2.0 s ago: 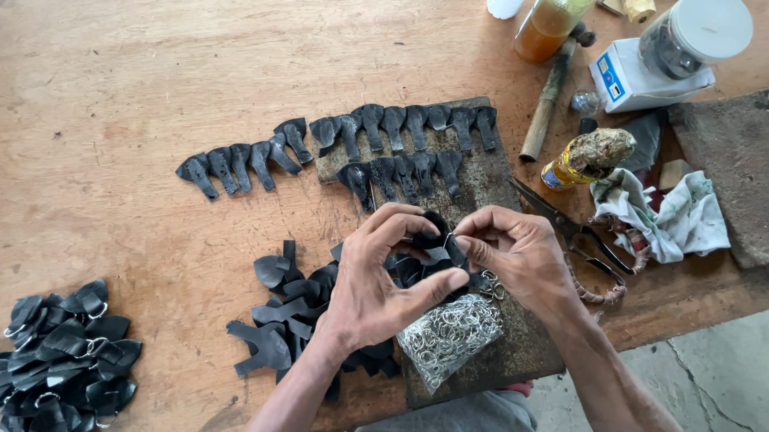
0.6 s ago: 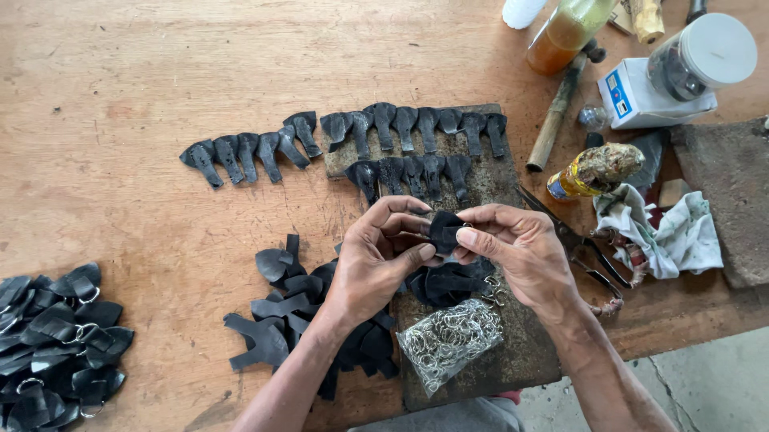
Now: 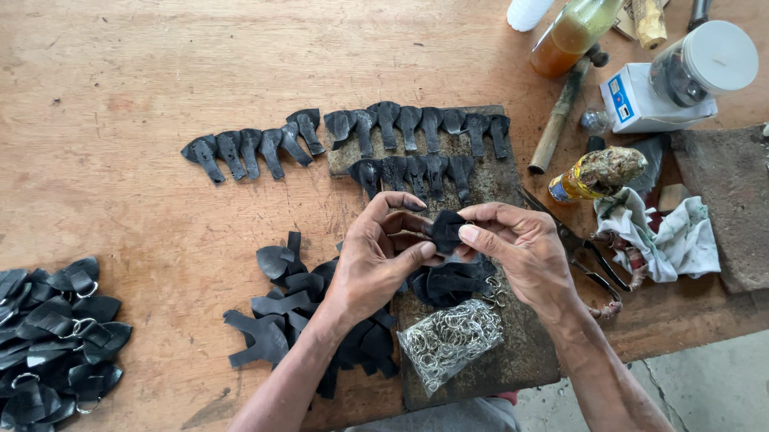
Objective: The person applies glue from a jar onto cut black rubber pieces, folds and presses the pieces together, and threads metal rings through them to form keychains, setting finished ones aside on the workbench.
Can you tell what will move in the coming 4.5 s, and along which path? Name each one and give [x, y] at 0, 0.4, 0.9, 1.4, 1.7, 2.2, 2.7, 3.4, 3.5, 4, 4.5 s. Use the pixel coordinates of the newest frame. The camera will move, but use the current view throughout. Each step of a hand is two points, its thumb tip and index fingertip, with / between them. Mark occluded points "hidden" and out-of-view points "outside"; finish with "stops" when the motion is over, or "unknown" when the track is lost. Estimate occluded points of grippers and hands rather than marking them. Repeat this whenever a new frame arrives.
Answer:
black rubber piece with metal ring: [447, 232] [454, 228] [453, 230] [443, 233] [436, 239] [438, 247] [448, 285] [326, 215] [315, 212] stops
left hand: [428, 244]/[421, 207] [389, 217]/[382, 191] [388, 217]/[384, 194] [444, 245]/[441, 237] [433, 251]/[426, 240] [433, 262]/[429, 251] [440, 297]/[444, 289] [333, 223]/[334, 213] [316, 220]/[310, 205] [317, 273]/[315, 261] [379, 275]/[370, 251]
right hand: [469, 234]/[460, 216] [472, 231]/[467, 213] [469, 232]/[463, 215] [457, 245]/[452, 229] [453, 254]/[452, 239] [462, 274]/[453, 252] [452, 296]/[452, 284] [421, 287]/[416, 255] [415, 293]/[408, 263] [418, 276]/[396, 249] [499, 270]/[491, 244]

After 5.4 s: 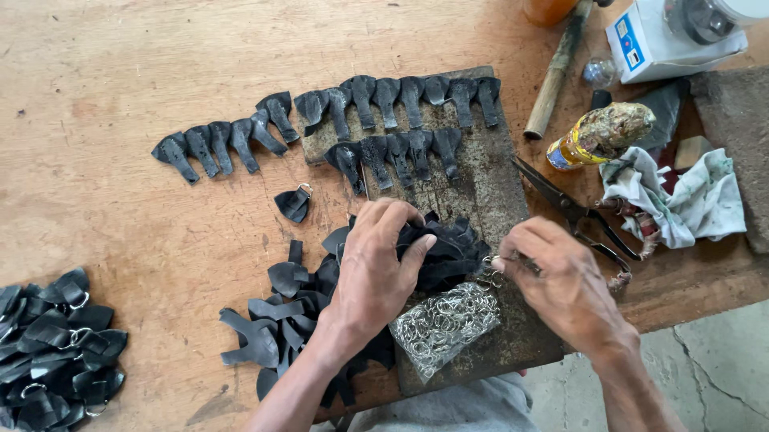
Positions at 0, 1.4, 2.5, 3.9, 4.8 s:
black rubber piece: [415, 235] [438, 241] [442, 239] [430, 221] [433, 219]
small metal ring: [490, 262] [462, 232] [454, 240] [448, 226] [452, 214]
left hand: [431, 240]/[417, 221] [421, 236]/[418, 226] [438, 245]/[438, 226] [430, 245]/[427, 230] [417, 238]/[406, 205]
right hand: [496, 263]/[503, 257] [466, 248]/[468, 221] [451, 261]/[453, 230] [447, 238]/[441, 211] [450, 224]/[445, 205]

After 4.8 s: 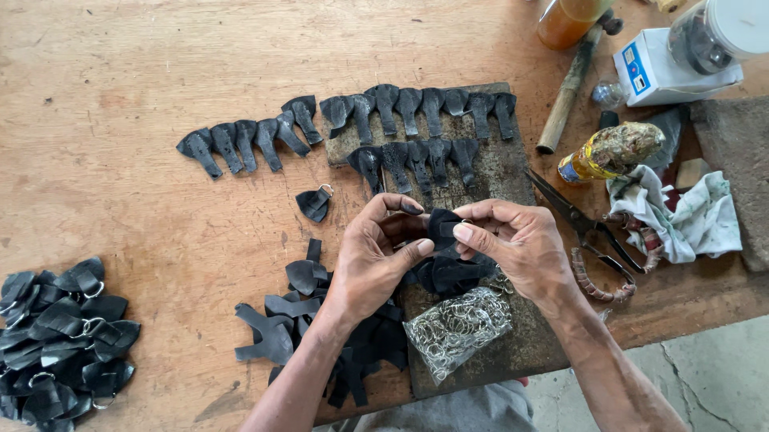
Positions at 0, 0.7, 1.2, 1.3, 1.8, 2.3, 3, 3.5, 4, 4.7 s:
black rubber piece: [445, 227] [441, 230] [435, 237] [434, 231] [443, 238] [436, 243] [436, 270] [316, 206] stops
small metal ring: [464, 222] [458, 226] [454, 229] [453, 230] [464, 231] [456, 237] [378, 211] [328, 195] [324, 202] [324, 202]
left hand: [430, 244]/[420, 212] [426, 231]/[429, 216] [431, 240]/[429, 231] [428, 239]/[427, 229] [433, 249]/[435, 233] [430, 256]/[434, 241] [415, 265]/[419, 258] [312, 206]/[307, 191] [439, 278]/[449, 256] [437, 292]/[454, 263]
right hand: [461, 232]/[456, 214] [456, 234]/[452, 215] [442, 245]/[442, 235] [444, 250]/[443, 234] [464, 246]/[466, 245] [453, 253]/[445, 236] [440, 289]/[447, 251] [481, 263]/[476, 241] [515, 272]/[512, 259] [507, 270]/[511, 260]

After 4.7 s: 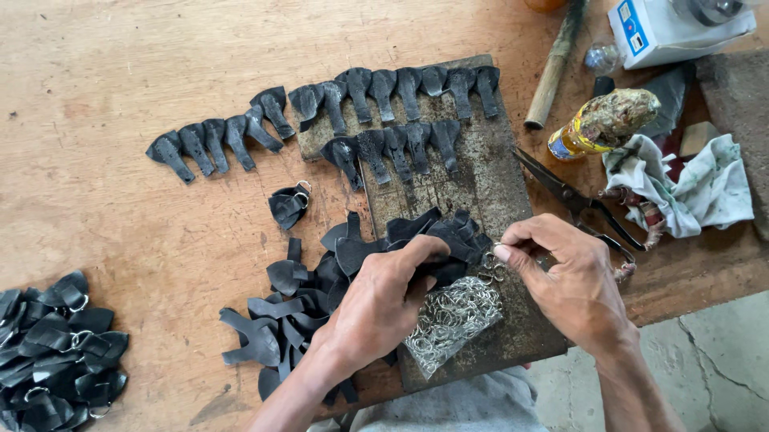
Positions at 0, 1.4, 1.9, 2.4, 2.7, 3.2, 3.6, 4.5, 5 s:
black rubber piece: [437, 268] [431, 237] [433, 242] [440, 242] [440, 240] [426, 232] [430, 226] stops
small metal ring: [496, 250] [465, 237] [454, 242] [447, 244] [450, 247] [435, 234] [444, 229] [459, 223] [456, 223]
left hand: [427, 282]/[443, 251] [434, 249]/[428, 213] [432, 248]/[424, 225] [437, 251]/[424, 231] [437, 252]/[429, 234] [448, 260]/[424, 224] [435, 246]/[427, 241] [421, 235]/[416, 201] [416, 232]/[415, 202]
right hand: [501, 254]/[505, 243] [468, 256]/[465, 226] [458, 259]/[454, 232] [453, 261]/[447, 235] [470, 251]/[464, 224] [462, 251]/[449, 232] [455, 240]/[451, 215] [458, 235]/[452, 218] [454, 234]/[449, 219]

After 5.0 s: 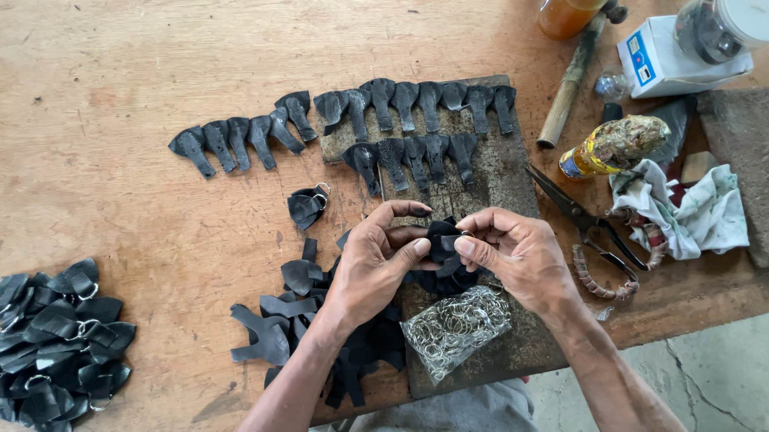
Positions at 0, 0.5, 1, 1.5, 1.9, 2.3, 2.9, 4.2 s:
black rubber piece: [443, 240] [445, 239] [446, 239] [451, 239] [452, 230] [444, 233] [434, 242] [439, 268]
left hand: [426, 241]/[426, 211] [425, 236]/[428, 212] [428, 236]/[428, 211] [378, 201]/[406, 193] [389, 205]/[430, 209] [444, 244]/[448, 231] [430, 253]/[422, 251] [436, 274]/[434, 272]
right hand: [462, 245]/[457, 230] [461, 243]/[459, 226] [461, 243]/[460, 227] [470, 234]/[468, 220] [471, 233]/[471, 219] [464, 241]/[461, 228] [448, 254]/[450, 238] [449, 276]/[448, 266]

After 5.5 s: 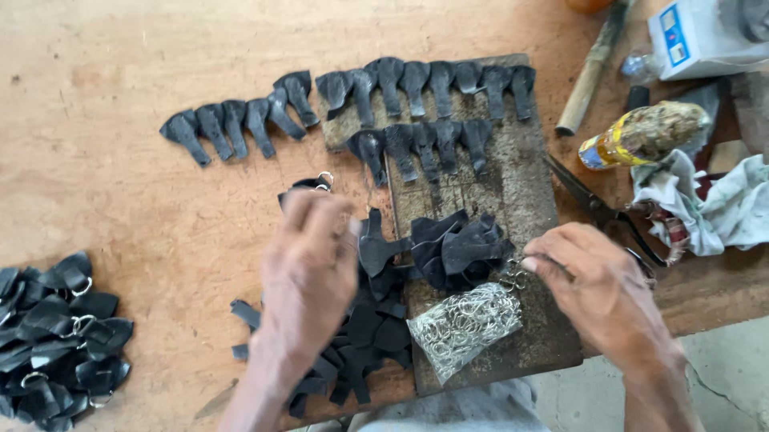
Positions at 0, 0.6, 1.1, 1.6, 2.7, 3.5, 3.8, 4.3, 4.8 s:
black rubber piece: hidden [459, 263] [466, 251] [455, 245] [445, 249] [437, 251] [438, 254] [439, 264] [451, 273]
small metal ring: hidden [524, 257] [517, 244] [486, 238] [469, 249] [455, 249] [459, 250] [466, 258] [469, 267]
left hand: [349, 224]/[348, 209] [449, 278]/[461, 262] [449, 267]/[465, 244] [449, 261]/[458, 236] [455, 258]/[439, 246] [442, 259]/[422, 245] [452, 258]/[434, 244] [451, 291]/[459, 251] [466, 296]/[473, 263]
right hand: [526, 266]/[527, 250] [527, 256]/[532, 243] [529, 251]/[524, 234] [496, 249]/[488, 225] [473, 265]/[469, 239] [461, 266]/[457, 240] [462, 268]/[459, 235] [467, 270]/[467, 264] [471, 273]/[468, 275]

